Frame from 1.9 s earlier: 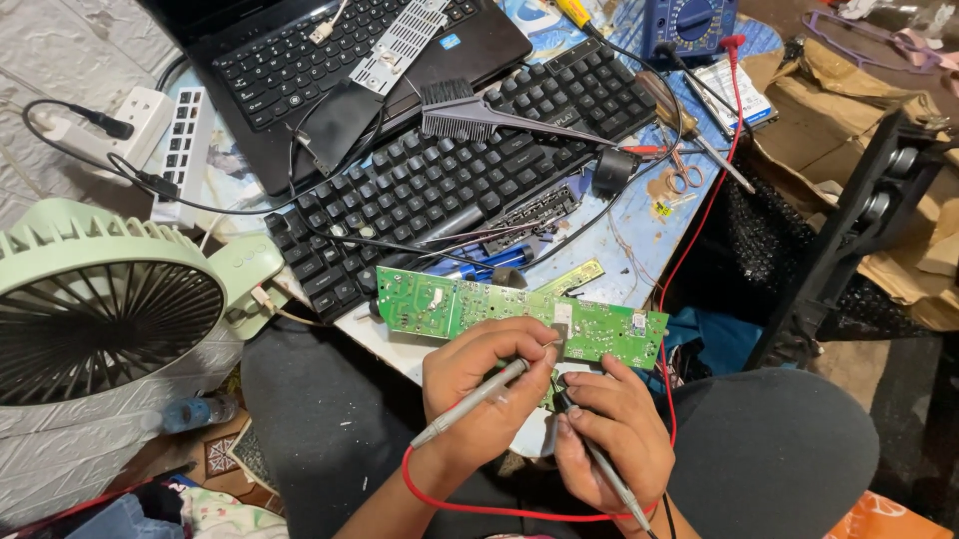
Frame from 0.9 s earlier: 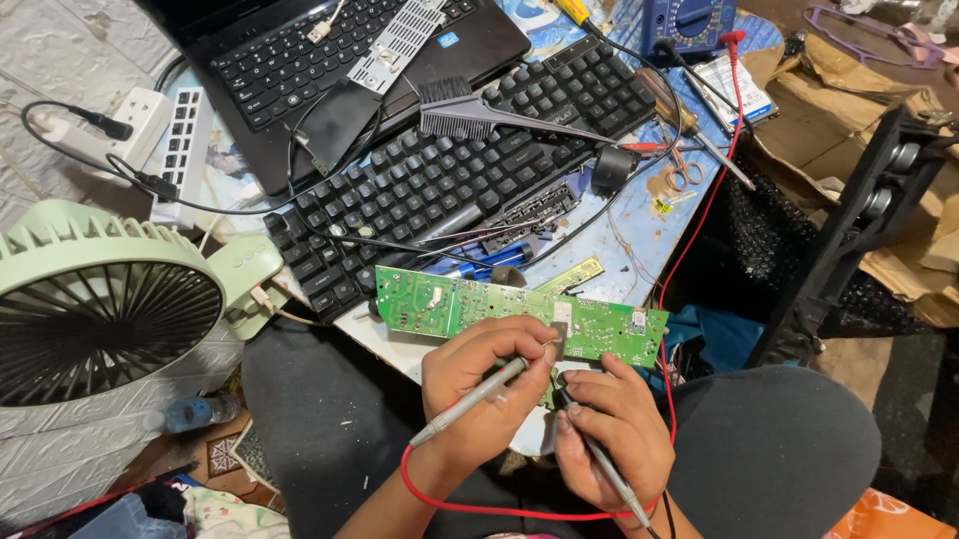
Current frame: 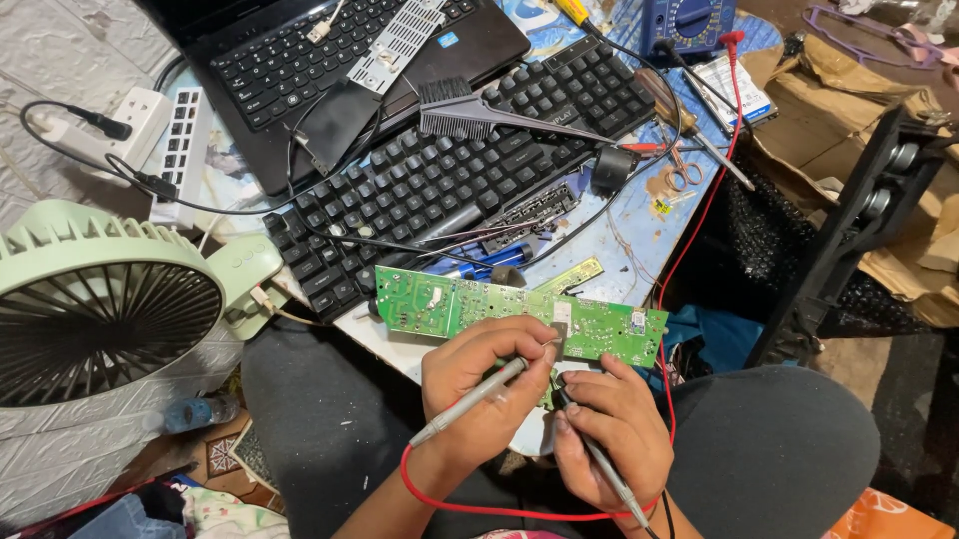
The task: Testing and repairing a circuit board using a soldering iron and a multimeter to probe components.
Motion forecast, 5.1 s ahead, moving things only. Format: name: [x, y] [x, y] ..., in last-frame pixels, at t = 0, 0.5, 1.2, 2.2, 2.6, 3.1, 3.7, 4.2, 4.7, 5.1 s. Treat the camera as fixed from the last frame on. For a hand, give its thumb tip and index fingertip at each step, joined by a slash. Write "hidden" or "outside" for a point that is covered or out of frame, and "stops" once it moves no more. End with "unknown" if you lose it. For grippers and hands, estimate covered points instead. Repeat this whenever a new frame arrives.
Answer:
grey multimeter probe with red lead: [474, 398] [473, 398] [474, 397] [473, 396] [472, 396] [474, 396] [474, 400] [468, 405] [486, 459] [506, 516]
grey multimeter probe with black lead: [605, 464] [605, 463] [613, 437] [608, 436] [608, 436] [626, 453] [611, 477] [618, 450] [715, 442] [728, 474]
small circuit board with ribbon cable: [551, 392] [551, 392] [551, 392] [551, 392] [551, 392] [551, 392] [551, 392] [549, 394] [560, 388] [556, 434]
left hand: [551, 351]/[542, 355] [553, 352]/[544, 353] [552, 350]/[545, 355] [549, 349]/[542, 354] [549, 349]/[542, 353] [551, 351]/[542, 352] [550, 350]/[543, 355] [549, 356]/[538, 361] [516, 480]/[524, 453] [582, 503]/[544, 498]
right hand: [563, 423]/[569, 420] [562, 421]/[568, 418] [573, 400]/[584, 392] [568, 394]/[574, 391] [566, 395]/[572, 389] [586, 416]/[599, 405] [574, 441]/[580, 443] [562, 396]/[577, 403] [638, 400]/[671, 398] [653, 459]/[691, 456]

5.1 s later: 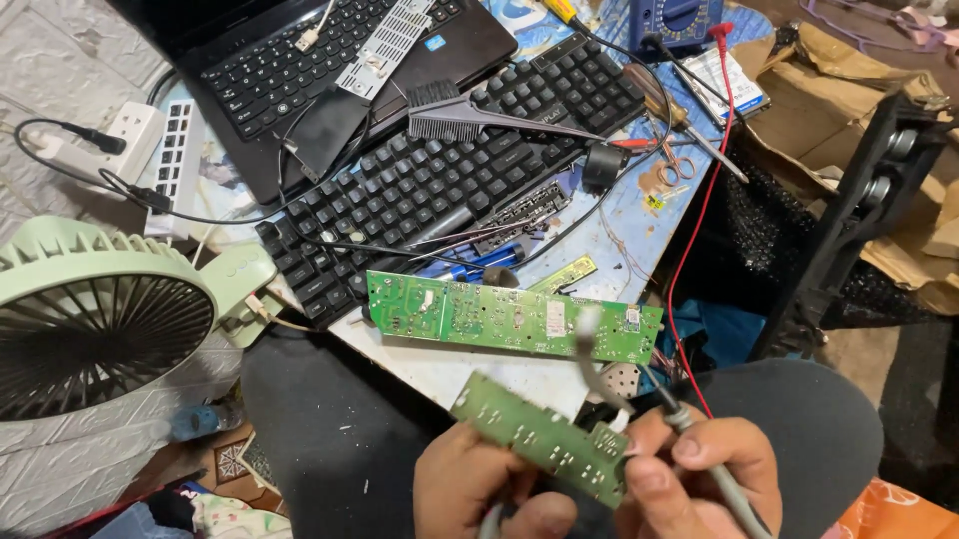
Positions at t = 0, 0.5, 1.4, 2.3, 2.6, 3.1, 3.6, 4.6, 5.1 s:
grey multimeter probe with red lead: [491, 521] [504, 533] [508, 530] [510, 530] [512, 530] [513, 530] [512, 531] hidden hidden
grey multimeter probe with black lead: [719, 473] [720, 477] [719, 474] [720, 472] [720, 472] [719, 467] [712, 462] [686, 417] [688, 416]
small circuit board with ribbon cable: [542, 437] [539, 464] [535, 471] [536, 472] [536, 472] [536, 473] [535, 473] [596, 476] [609, 477]
left hand: [565, 507]/[532, 502] [576, 495]/[582, 489] [579, 492]/[562, 504] [586, 489]/[544, 507] [585, 491]/[542, 512] [580, 480]/[528, 510] [573, 485]/[543, 499] [581, 467]/[600, 466] [602, 484]/[618, 485]
right hand: [643, 460]/[682, 456] [656, 487]/[690, 449] [658, 463]/[683, 453] [659, 464]/[687, 452] [662, 464]/[689, 451] [659, 470]/[685, 440] [657, 456]/[678, 440] [675, 424]/[665, 391] [678, 421]/[666, 396]

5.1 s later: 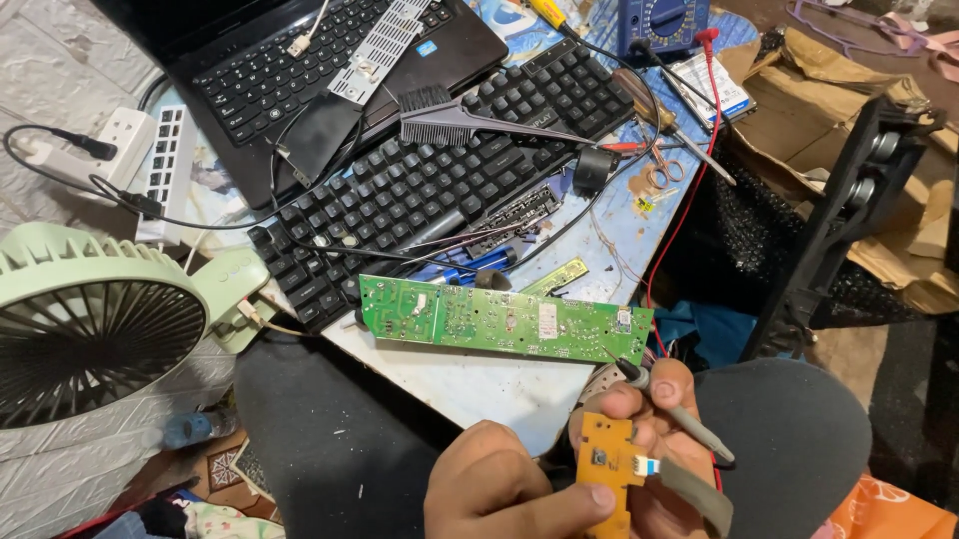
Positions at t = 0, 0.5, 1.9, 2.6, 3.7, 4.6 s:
grey multimeter probe with black lead: [682, 416] [683, 418] [676, 418] [660, 416] [636, 415] [675, 429]
small circuit board with ribbon cable: [604, 478] [611, 482] [612, 486] [615, 490] [614, 500] [527, 450]
left hand: [596, 483]/[611, 484] [610, 489]/[627, 495] [597, 507]/[630, 497] [589, 457]/[642, 513] [617, 487]/[664, 524] [590, 479]/[584, 432]
right hand: [672, 421]/[660, 397] [661, 405]/[613, 409] [669, 436]/[662, 404] [624, 444]/[647, 409] [592, 424]/[561, 461] [639, 442]/[643, 419]

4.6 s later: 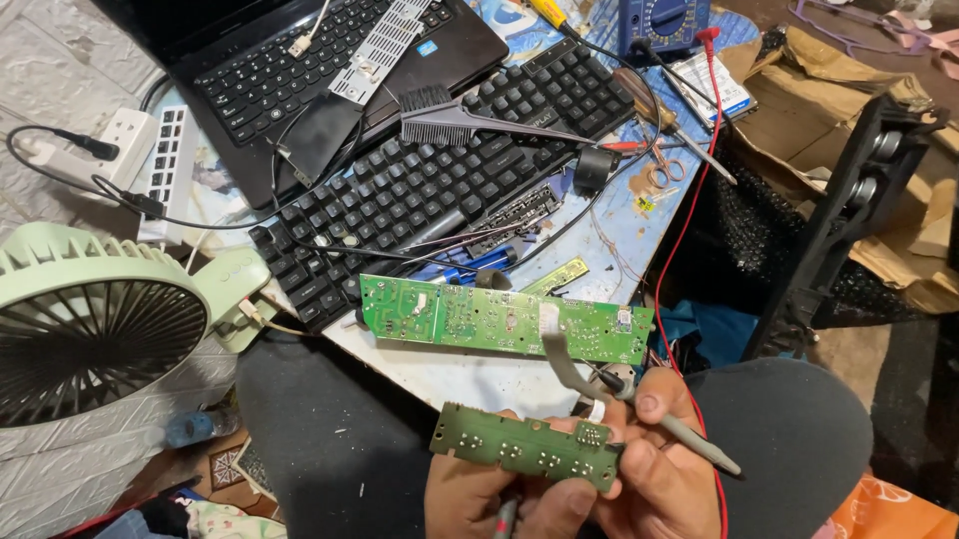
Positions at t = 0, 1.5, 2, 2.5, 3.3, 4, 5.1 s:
grey multimeter probe with black lead: [674, 427] [676, 425] [676, 425] [673, 424] [670, 424] [652, 420] [634, 412]
small circuit board with ribbon cable: [526, 448] [530, 449] [529, 450] [527, 450] [526, 451] [560, 493] [591, 491]
left hand: [588, 475]/[582, 429] [595, 485]/[597, 439] [591, 482]/[588, 439] [591, 480]/[585, 431] [587, 474]/[581, 428] [541, 507]/[597, 459] [586, 465]/[611, 460]
right hand: [638, 440]/[642, 416] [644, 433]/[645, 412] [642, 437]/[641, 412] [641, 437]/[643, 414] [637, 437]/[638, 414] [618, 437]/[621, 401] [648, 444]/[608, 401]

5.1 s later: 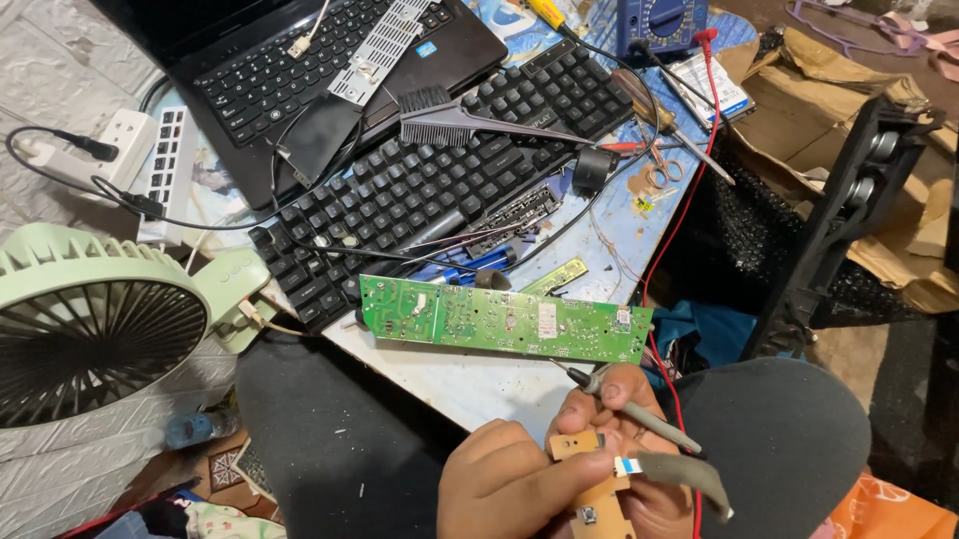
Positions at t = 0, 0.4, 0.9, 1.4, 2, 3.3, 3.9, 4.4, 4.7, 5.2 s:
grey multimeter probe with red lead: hidden hidden [510, 526] [475, 492] [437, 500] [432, 491] [418, 519] outside outside outside
grey multimeter probe with black lead: [635, 412] [630, 414] [630, 418] [644, 433] [611, 452] [563, 461] [570, 463] [598, 477] [618, 487] [630, 469]
small circuit board with ribbon cable: [593, 491] [602, 495] [556, 484] [499, 390] [456, 398] [437, 397] stops
left hand: [588, 465]/[613, 460] [584, 471]/[619, 463] [556, 490]/[581, 429] [539, 436]/[536, 466] [484, 428]/[438, 485] [464, 425]/[448, 462] [449, 450]/[437, 469] [524, 492]/[511, 496] [538, 461]/[534, 437] [554, 441]/[552, 398]
right hand: [650, 444]/[610, 401] [617, 455]/[610, 405] [596, 439]/[603, 417] [598, 425]/[602, 408] [567, 429]/[577, 391] [521, 437]/[519, 418] [532, 440]/[530, 421] [572, 455]/[579, 421] [589, 455]/[591, 426] [592, 436]/[590, 417]

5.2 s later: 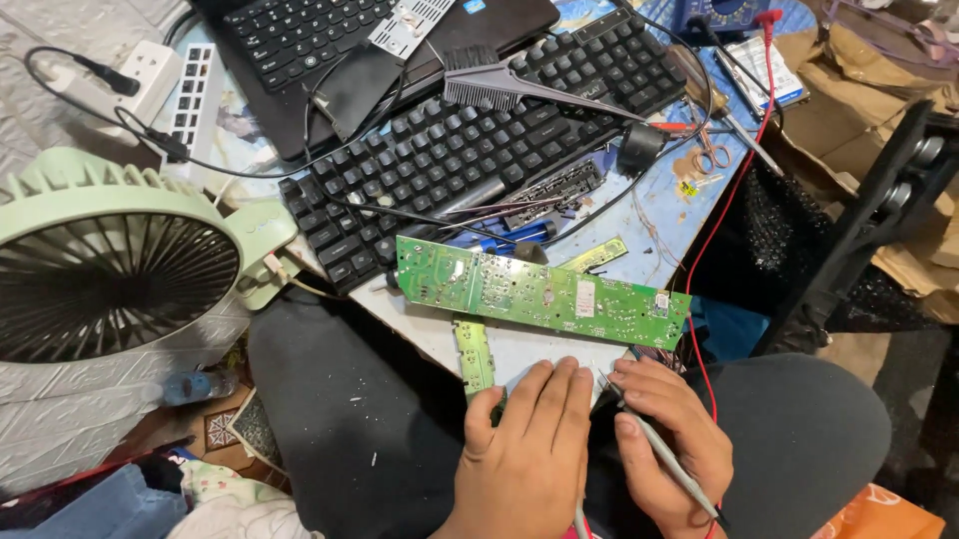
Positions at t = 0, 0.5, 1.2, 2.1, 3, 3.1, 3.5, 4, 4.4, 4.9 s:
grey multimeter probe with red lead: [580, 520] [581, 512] [565, 508] [567, 509] [493, 521] [480, 521] [476, 530] [469, 513] [437, 492] [440, 466]
grey multimeter probe with black lead: [664, 451] [701, 386] [684, 380] [683, 382] [687, 383] stops
left hand: [589, 418]/[588, 375] [605, 422]/[583, 373] [592, 418]/[581, 389] [594, 419]/[582, 382] [543, 503]/[530, 432] [537, 466]/[512, 464] [506, 497]/[503, 467] [514, 465]/[499, 449] [495, 444]/[485, 429] [500, 429]/[492, 408]
right hand: [626, 416]/[623, 397] [666, 384]/[653, 368] [647, 366]/[638, 379] [641, 365]/[635, 375] [634, 366]/[633, 377] [635, 364]/[635, 377] [638, 368]/[637, 374] [636, 368]/[637, 376] stops

